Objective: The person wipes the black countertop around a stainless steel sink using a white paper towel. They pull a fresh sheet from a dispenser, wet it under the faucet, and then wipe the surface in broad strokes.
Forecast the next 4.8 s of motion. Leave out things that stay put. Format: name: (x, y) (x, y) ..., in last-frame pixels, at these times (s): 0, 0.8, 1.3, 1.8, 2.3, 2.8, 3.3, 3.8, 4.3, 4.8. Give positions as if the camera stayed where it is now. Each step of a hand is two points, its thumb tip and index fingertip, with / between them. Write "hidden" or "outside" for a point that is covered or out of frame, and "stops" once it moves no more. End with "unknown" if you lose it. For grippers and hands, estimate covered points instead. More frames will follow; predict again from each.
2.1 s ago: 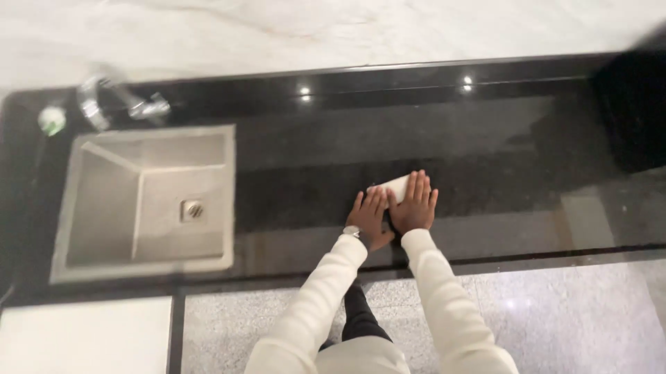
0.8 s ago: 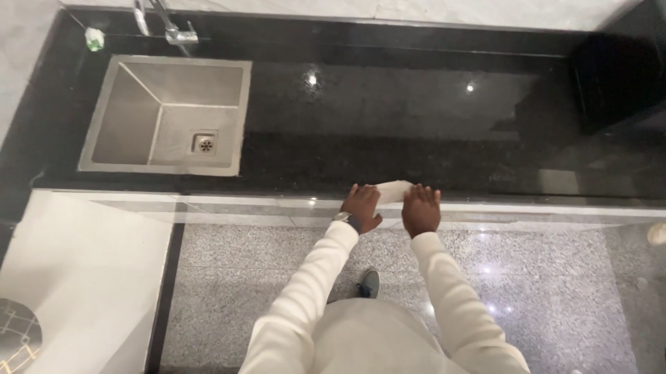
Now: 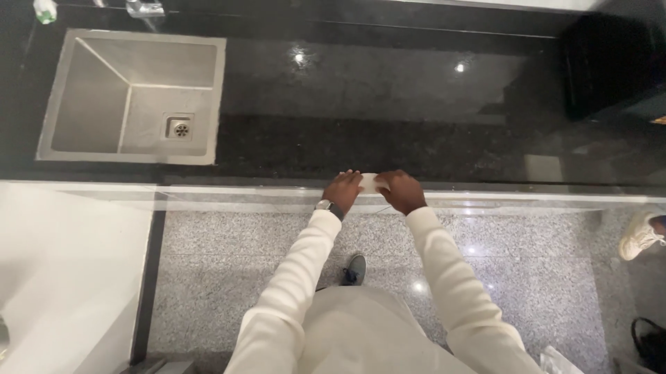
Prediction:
white paper towel: (367, 183) (252, 181) (272, 158) (276, 138) (304, 116) (307, 33) (220, 56) (320, 90) (331, 141) (317, 147)
left hand: (362, 187)/(361, 175) (237, 191)/(247, 174) (267, 173)/(264, 146) (273, 151)/(267, 123) (288, 137)/(288, 107) (297, 62)/(298, 34) (220, 101)/(202, 63) (303, 128)/(304, 90) (304, 168)/(316, 135) (291, 168)/(301, 139)
right hand: (378, 186)/(378, 177) (260, 192)/(254, 175) (272, 166)/(275, 156) (280, 137)/(281, 124) (300, 114)/(328, 105) (303, 37)/(328, 21) (208, 57)/(222, 30) (312, 86)/(337, 68) (327, 139)/(355, 128) (324, 153)/(340, 140)

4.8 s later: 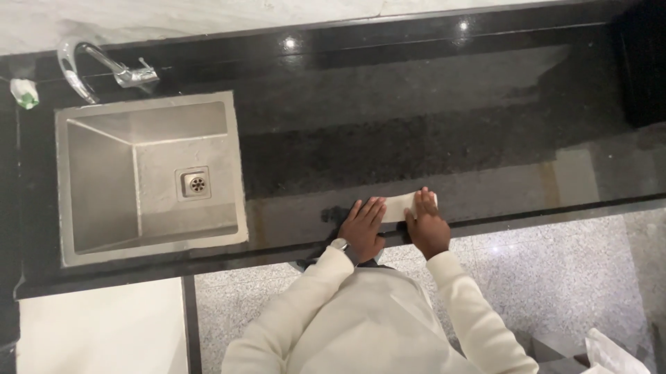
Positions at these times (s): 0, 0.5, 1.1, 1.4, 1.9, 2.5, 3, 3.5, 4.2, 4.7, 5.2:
white paper towel: (400, 207) (339, 226) (335, 214) (325, 179) (315, 93) (268, 72) (299, 147) (302, 235) (277, 264) (325, 243) (463, 220)
left hand: (379, 236)/(383, 204) (307, 252)/(302, 225) (336, 244)/(323, 213) (324, 211)/(320, 182) (321, 128)/(313, 101) (296, 113)/(273, 84) (310, 188)/(300, 156) (291, 268)/(296, 239) (272, 284)/(275, 273) (321, 252)/(316, 244) (457, 234)/(456, 219)
right hand: (407, 209)/(419, 192) (357, 233)/(359, 223) (335, 226)/(351, 204) (324, 186)/(341, 168) (316, 100)/(329, 80) (268, 85)/(266, 59) (309, 157)/(307, 134) (319, 248)/(318, 227) (281, 277)/(281, 265) (334, 262)/(332, 248) (476, 233)/(476, 227)

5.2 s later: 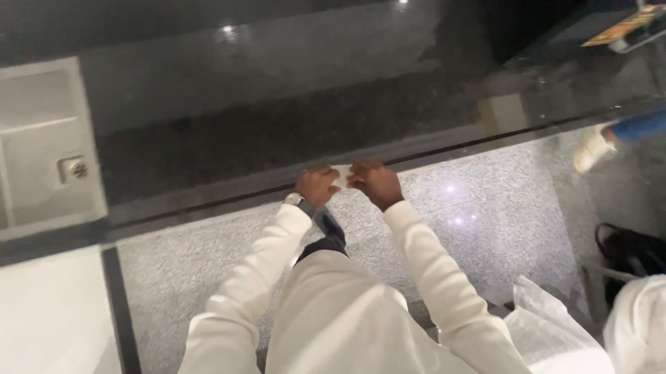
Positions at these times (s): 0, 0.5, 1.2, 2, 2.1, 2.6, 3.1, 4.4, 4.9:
white paper towel: (341, 175) (451, 172) (346, 174) (316, 85) (314, 84) (301, 65) (218, 86) (445, 10) (423, 97)
left hand: (340, 190)/(337, 175) (442, 182)/(438, 180) (341, 186)/(328, 169) (330, 124)/(306, 89) (331, 128)/(305, 90) (322, 106)/(291, 65) (253, 125)/(211, 96) (435, 48)/(434, 2) (413, 135)/(413, 95)
right hand: (349, 185)/(351, 179) (458, 183)/(461, 165) (354, 176)/(352, 167) (309, 89)/(317, 69) (309, 90)/(318, 68) (297, 71)/(305, 48) (217, 96)/(213, 69) (438, 21)/outside (418, 109)/(437, 85)

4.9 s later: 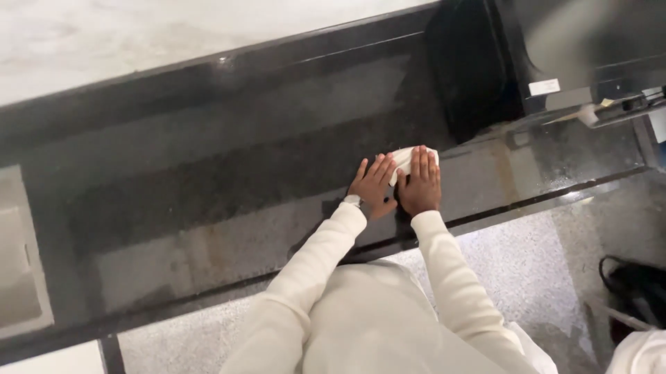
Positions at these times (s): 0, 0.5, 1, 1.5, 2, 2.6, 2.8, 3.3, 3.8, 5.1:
white paper towel: (404, 162) (289, 226) (235, 265) (237, 264) (234, 269) (237, 266) (245, 287) (245, 311) (235, 327) (429, 255)
left hand: (396, 200)/(393, 160) (288, 257)/(275, 223) (233, 281)/(222, 265) (224, 264)/(220, 265) (215, 263)/(209, 259) (236, 270)/(227, 252) (245, 292)/(236, 276) (245, 312)/(242, 307) (232, 329)/(229, 322) (419, 261)/(420, 255)
right hand: (400, 173)/(418, 149) (290, 234)/(299, 207) (239, 283)/(235, 256) (247, 284)/(243, 264) (248, 281)/(243, 271) (247, 284)/(235, 267) (258, 297)/(245, 286) (254, 314)/(249, 311) (239, 333)/(238, 329) (434, 265)/(427, 257)

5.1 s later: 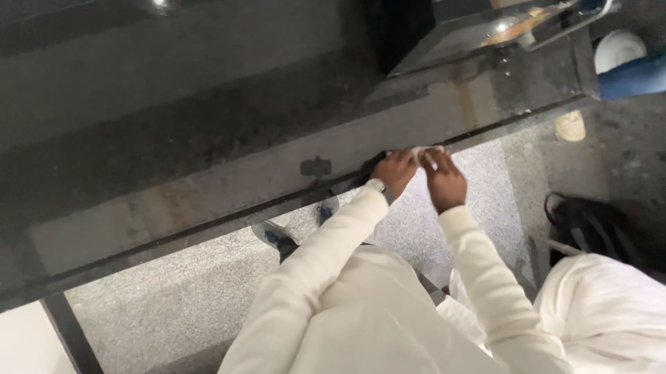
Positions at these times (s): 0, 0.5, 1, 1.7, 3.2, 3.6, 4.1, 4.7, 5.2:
white paper towel: (420, 156) (395, 169) (227, 203) (341, 139) outside outside outside (384, 102) (361, 125)
left hand: (409, 166)/(410, 160) (383, 181)/(385, 173) (223, 216)/(213, 210) (336, 151)/(333, 136) outside outside outside (368, 143)/(365, 102) (337, 127)/(331, 116)
right hand: (426, 163)/(419, 155) (390, 177)/(390, 166) (239, 214)/(222, 199) (345, 145)/(350, 129) outside outside outside (394, 124)/(392, 101) (376, 110)/(380, 96)

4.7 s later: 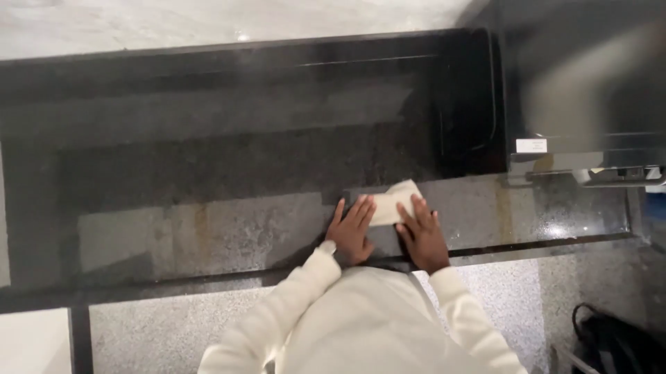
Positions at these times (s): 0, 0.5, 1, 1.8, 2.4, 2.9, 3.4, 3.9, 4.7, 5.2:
white paper towel: (390, 205) (364, 223) (368, 227) (368, 223) (366, 223) (370, 220) (365, 165) (295, 86) (337, 126) (465, 213)
left hand: (369, 242)/(371, 202) (341, 220)/(336, 209) (356, 233)/(350, 235) (348, 213)/(347, 205) (346, 212)/(347, 208) (362, 218)/(365, 202) (364, 183)/(356, 154) (304, 110)/(285, 77) (338, 142)/(323, 113) (457, 226)/(459, 200)
right hand: (398, 228)/(398, 205) (381, 211)/(387, 197) (382, 211)/(387, 209) (389, 216)/(390, 201) (391, 210)/(393, 209) (380, 227)/(386, 210) (365, 181)/(380, 156) (298, 102)/(311, 72) (337, 140)/(349, 113) (454, 227)/(482, 209)

